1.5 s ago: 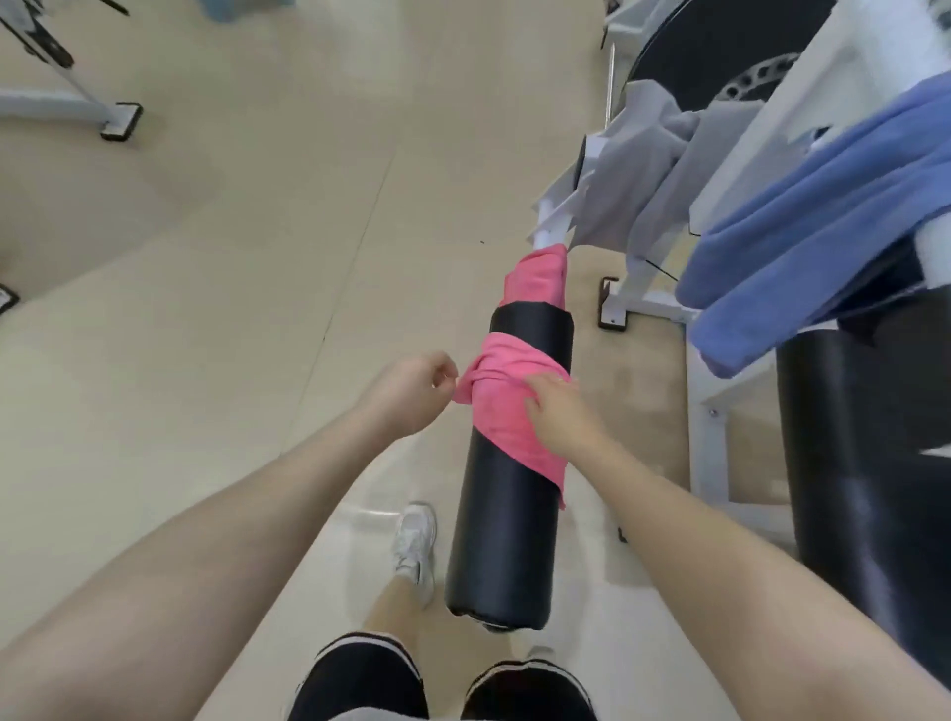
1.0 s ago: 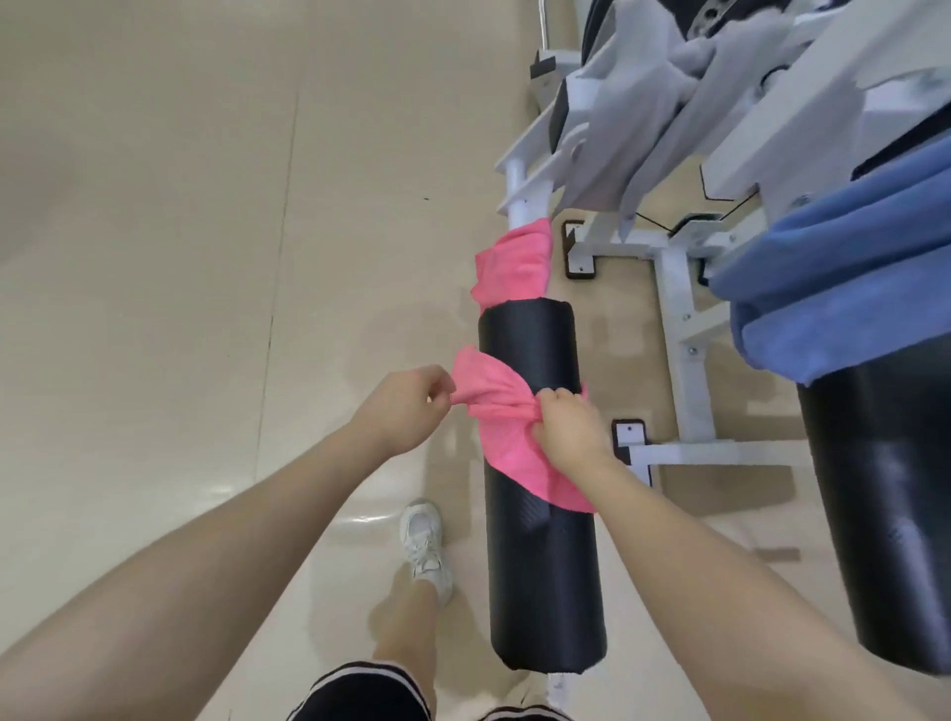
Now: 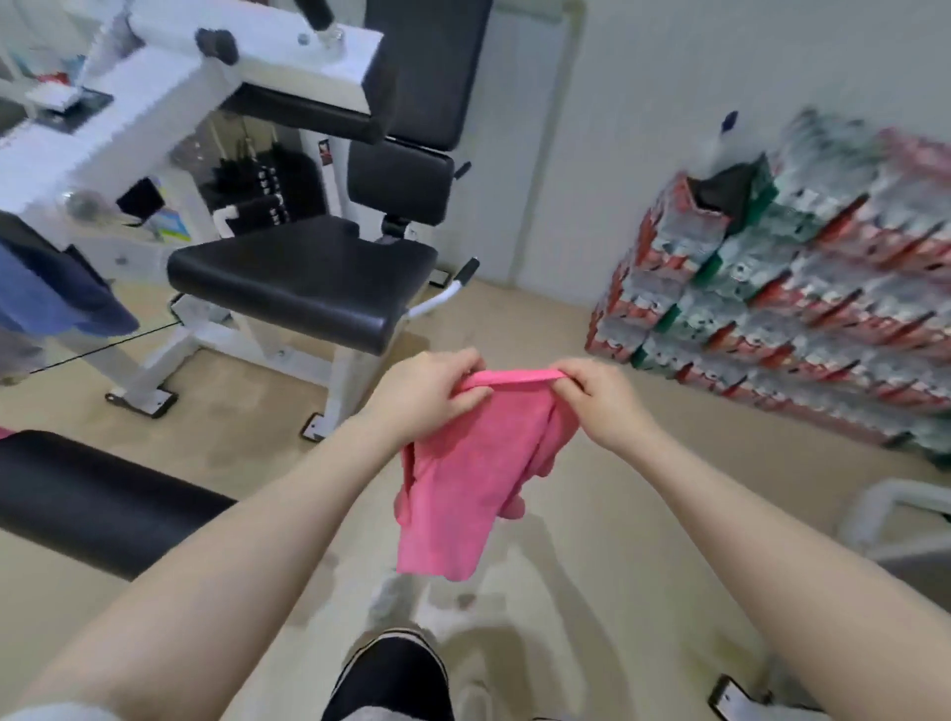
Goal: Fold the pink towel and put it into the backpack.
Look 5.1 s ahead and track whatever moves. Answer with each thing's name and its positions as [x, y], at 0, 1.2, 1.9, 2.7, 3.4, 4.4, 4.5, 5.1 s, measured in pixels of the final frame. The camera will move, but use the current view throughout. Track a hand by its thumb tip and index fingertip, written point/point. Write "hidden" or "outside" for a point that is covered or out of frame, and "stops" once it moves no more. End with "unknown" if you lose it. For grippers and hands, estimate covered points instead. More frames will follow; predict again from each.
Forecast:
pink towel: [473, 461] [843, 225] [914, 143] [881, 145] [855, 155] [874, 147] [885, 142] [903, 141]
left hand: [486, 379]/[476, 370] [847, 140]/[822, 158] [872, 91]/[874, 94] [830, 116]/[829, 111] [796, 92]/[786, 82] outside/[923, 137] outside/[921, 136] [937, 138]/[912, 129]
right hand: [552, 376]/[541, 382] [923, 216]/[909, 230] outside [838, 121]/[822, 111] [846, 99]/[836, 89] [946, 151]/[942, 149] outside outside

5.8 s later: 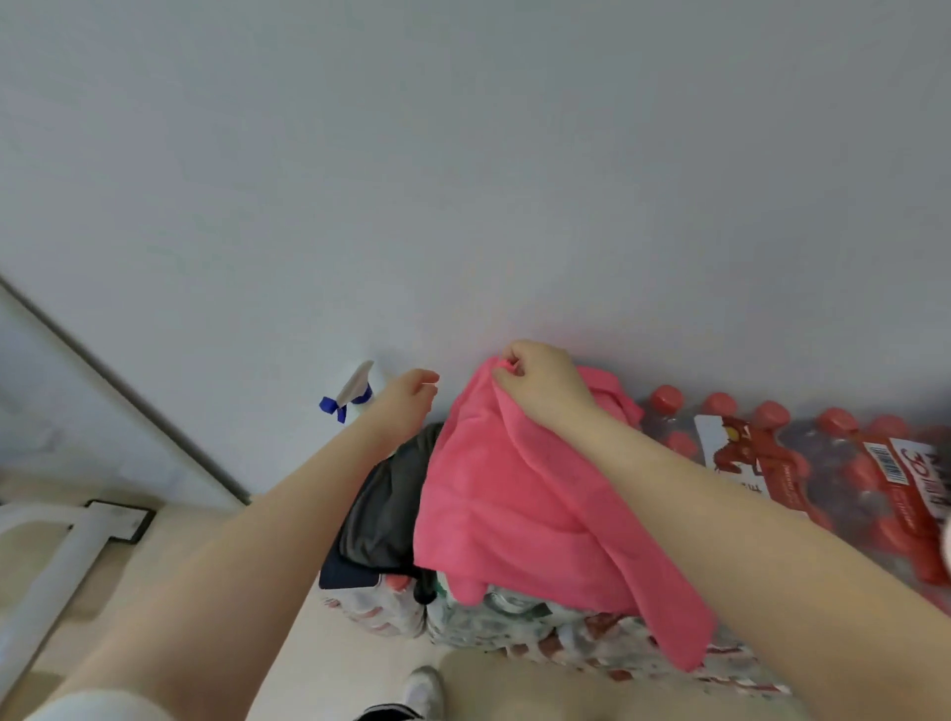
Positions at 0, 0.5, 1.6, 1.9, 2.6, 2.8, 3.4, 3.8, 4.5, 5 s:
pink towel: [528, 498] [519, 490] [491, 494] [504, 513] outside outside [709, 667] [654, 522] [641, 508] [657, 532]
left hand: [427, 387]/[443, 384] [455, 391]/[471, 408] [470, 339]/[500, 363] [505, 389]/[505, 384] outside outside [546, 515]/[568, 522] [552, 363]/[564, 376] [615, 480]/[594, 421] [492, 594]/[461, 556]
right hand: [500, 367]/[501, 374] [501, 385]/[497, 392] [475, 352]/[482, 330] [486, 355]/[506, 356] outside outside outside [812, 418]/[825, 421] [676, 489]/[678, 435] [840, 662]/[834, 656]

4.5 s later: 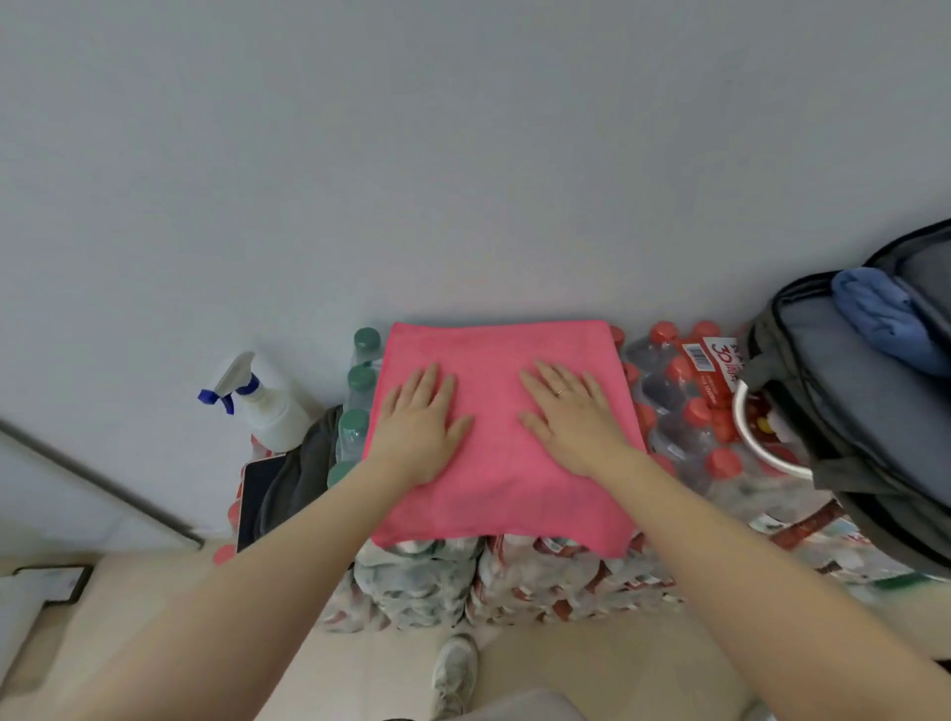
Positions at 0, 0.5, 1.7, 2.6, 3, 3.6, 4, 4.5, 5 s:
pink towel: [501, 431] [504, 443] [528, 519] [516, 421] [511, 411] [502, 410] [525, 412] [626, 394] [611, 397]
left hand: [469, 409]/[451, 364] [356, 519]/[331, 496] [418, 658]/[415, 577] [420, 366]/[410, 382] [414, 338]/[407, 352] [474, 393]/[453, 339] [488, 387]/[444, 332] [646, 426]/[634, 363] [601, 360]/[603, 331]
right hand: [522, 407]/[524, 363] [652, 513]/[656, 513] [685, 599]/[682, 582] [618, 365]/[615, 378] [617, 352]/[621, 366] [528, 380]/[542, 341] [613, 387]/[639, 383] [712, 361]/[719, 376] [620, 367]/[618, 370]

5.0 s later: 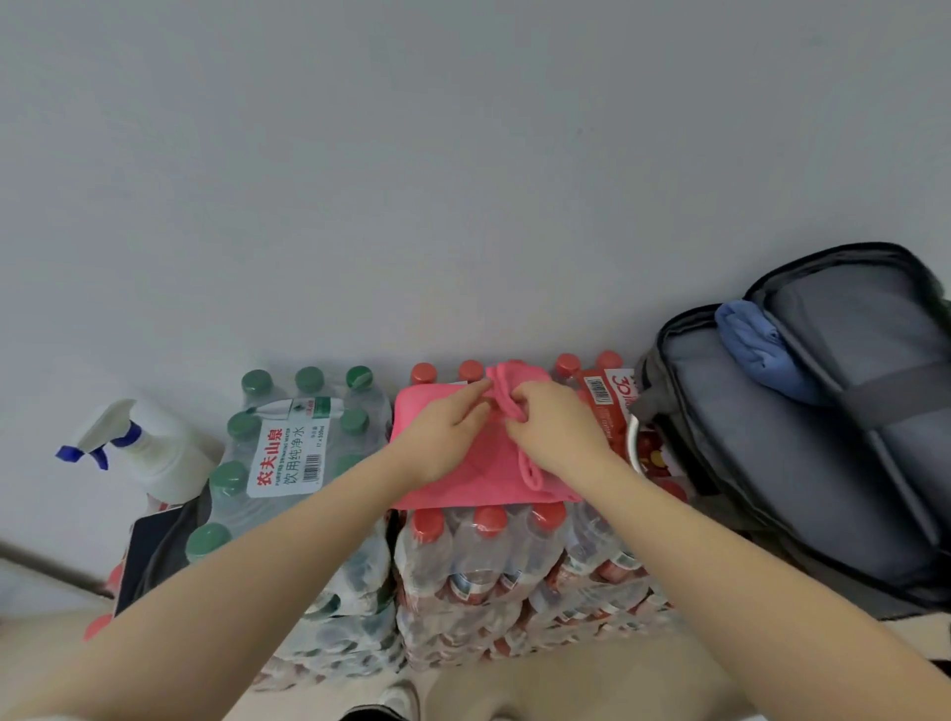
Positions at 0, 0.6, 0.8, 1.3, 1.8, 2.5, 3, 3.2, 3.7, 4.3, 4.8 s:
pink towel: [490, 443] [456, 438] [451, 435] [414, 414] [451, 424] [462, 431] [454, 430] [479, 417] [675, 410] [773, 409] [868, 442]
gray backpack: [810, 416] [810, 416] [810, 416] [810, 416] [810, 416] [810, 416] [810, 416] [810, 416] [810, 416] [889, 459] [894, 454]
left hand: [487, 402]/[494, 371] [423, 398]/[418, 373] [430, 397]/[406, 385] [394, 386]/[389, 375] [482, 412]/[477, 394] [462, 476]/[490, 376] [428, 495]/[487, 407] [462, 458]/[496, 394] [700, 389]/[736, 320] [743, 379]/[812, 344] [842, 411]/[890, 400]
right hand: [506, 409]/[507, 411] [477, 427]/[489, 379] [481, 422]/[499, 378] [435, 405]/[453, 374] [487, 420]/[476, 400] [490, 450]/[506, 393] [492, 478]/[475, 437] [511, 434]/[500, 416] [724, 382]/[744, 334] [845, 433]/[885, 389] outside

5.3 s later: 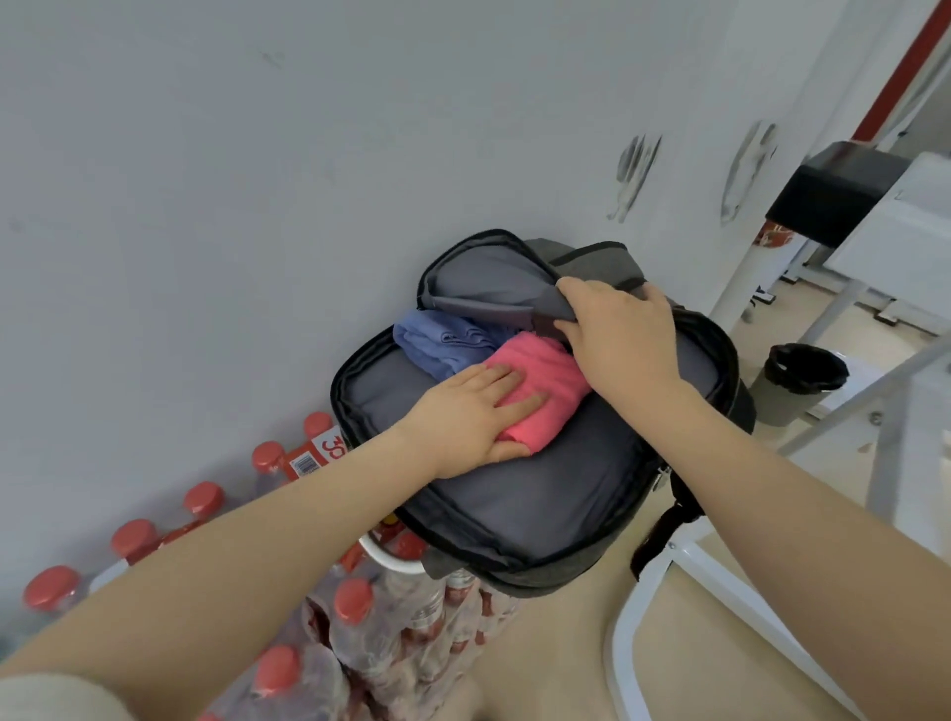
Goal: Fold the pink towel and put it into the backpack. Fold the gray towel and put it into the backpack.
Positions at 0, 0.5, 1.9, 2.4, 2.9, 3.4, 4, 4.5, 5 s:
left hand: [527, 450]/[527, 404] [523, 413]/[517, 378] unknown
right hand: [561, 311]/[568, 294] [534, 366]/[543, 315] unknown

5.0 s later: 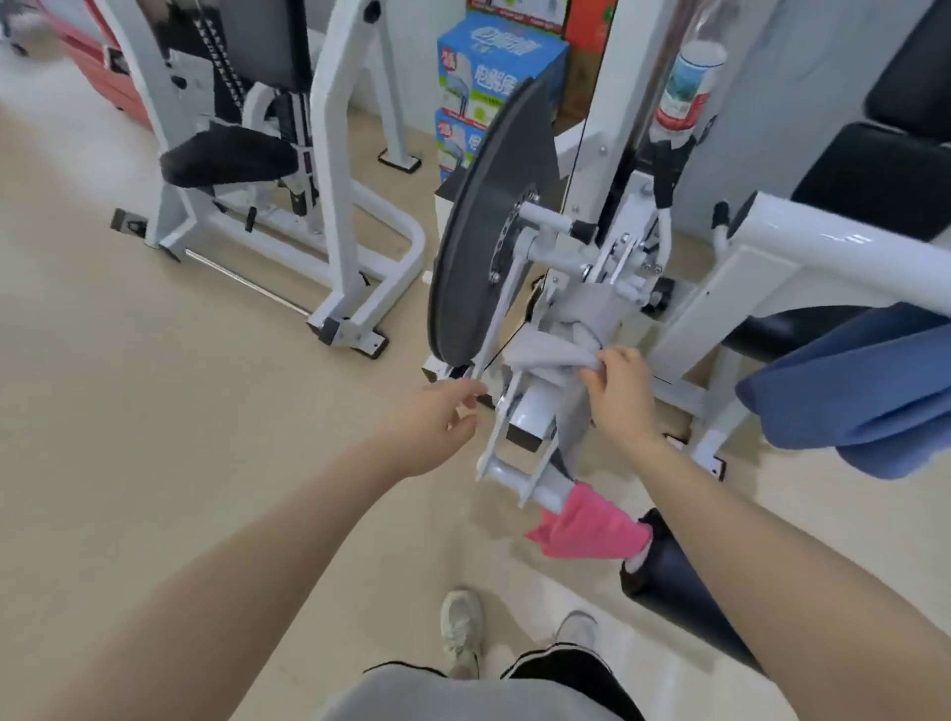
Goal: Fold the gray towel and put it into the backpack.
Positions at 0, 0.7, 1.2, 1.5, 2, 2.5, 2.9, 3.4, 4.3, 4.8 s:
gray towel: [568, 345] [887, 682] outside outside outside outside outside outside outside outside
left hand: [475, 408]/[488, 384] outside outside outside outside outside outside outside outside outside
right hand: [587, 366]/[588, 369] outside outside outside outside outside outside outside outside outside

